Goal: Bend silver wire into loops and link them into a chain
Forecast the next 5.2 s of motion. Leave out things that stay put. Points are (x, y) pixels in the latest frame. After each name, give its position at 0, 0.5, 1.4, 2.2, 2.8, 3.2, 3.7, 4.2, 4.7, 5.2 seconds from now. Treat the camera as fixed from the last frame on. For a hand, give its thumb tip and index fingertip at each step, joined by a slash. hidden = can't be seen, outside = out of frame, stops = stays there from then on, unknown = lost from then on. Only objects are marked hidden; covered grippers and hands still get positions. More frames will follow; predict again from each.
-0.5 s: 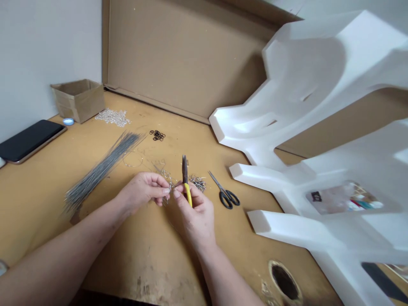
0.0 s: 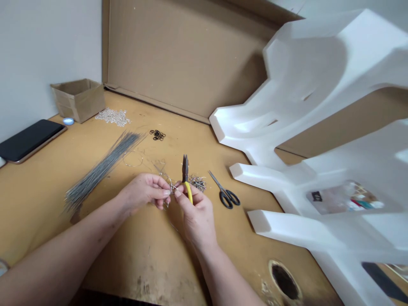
yellow-handled needle-nose pliers: (186, 178) (186, 179) (189, 178) (185, 181) (168, 191) (169, 191) (170, 193) (170, 194) (166, 197) (164, 197)
silver wire loop chain: (171, 187) (169, 188) (174, 187) (161, 169) (156, 158) (157, 159) (158, 159) (160, 164) (156, 170) (155, 167)
left hand: (174, 195)/(169, 193) (174, 193)/(168, 192) (172, 191)/(170, 192) (161, 176)/(159, 176) (155, 165)/(154, 166) (155, 168)/(155, 169) (155, 168)/(155, 170) (155, 169)/(153, 171) (151, 174)/(150, 175) (151, 170)/(150, 171)
right hand: (174, 190)/(177, 194) (178, 190)/(177, 200) (179, 188)/(179, 193) (179, 191)/(176, 199) (178, 192)/(178, 210) (178, 190)/(179, 209) (178, 190)/(179, 210) (175, 193)/(174, 214) (165, 202)/(172, 222) (162, 203)/(169, 221)

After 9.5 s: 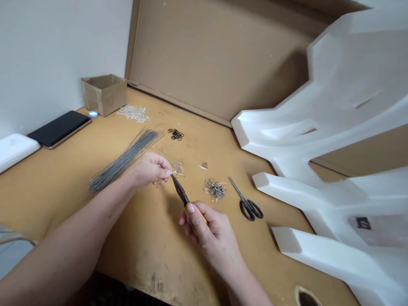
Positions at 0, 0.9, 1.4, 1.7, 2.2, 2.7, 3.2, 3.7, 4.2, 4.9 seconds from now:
yellow-handled needle-nose pliers: (186, 201) (188, 195) (192, 194) (194, 194) (193, 193) (193, 193) (192, 193) (191, 193) (192, 194) (197, 198)
silver wire loop chain: (176, 169) (178, 160) (179, 158) (179, 156) (178, 156) (174, 155) (176, 157) (177, 157) (177, 157) (182, 161)
left hand: (169, 174)/(169, 175) (174, 166)/(173, 166) (175, 164)/(175, 163) (176, 165)/(176, 167) (175, 164)/(177, 165) (175, 166)/(177, 166) (176, 166)/(176, 166) (175, 166)/(176, 166) (174, 166)/(175, 167) (183, 168)/(179, 169)
right hand: (185, 203)/(182, 225) (197, 194)/(197, 215) (201, 192)/(203, 212) (203, 192)/(205, 211) (203, 193)/(207, 213) (202, 192)/(205, 213) (201, 192)/(205, 214) (200, 192)/(202, 214) (200, 194)/(202, 214) (205, 195)/(210, 217)

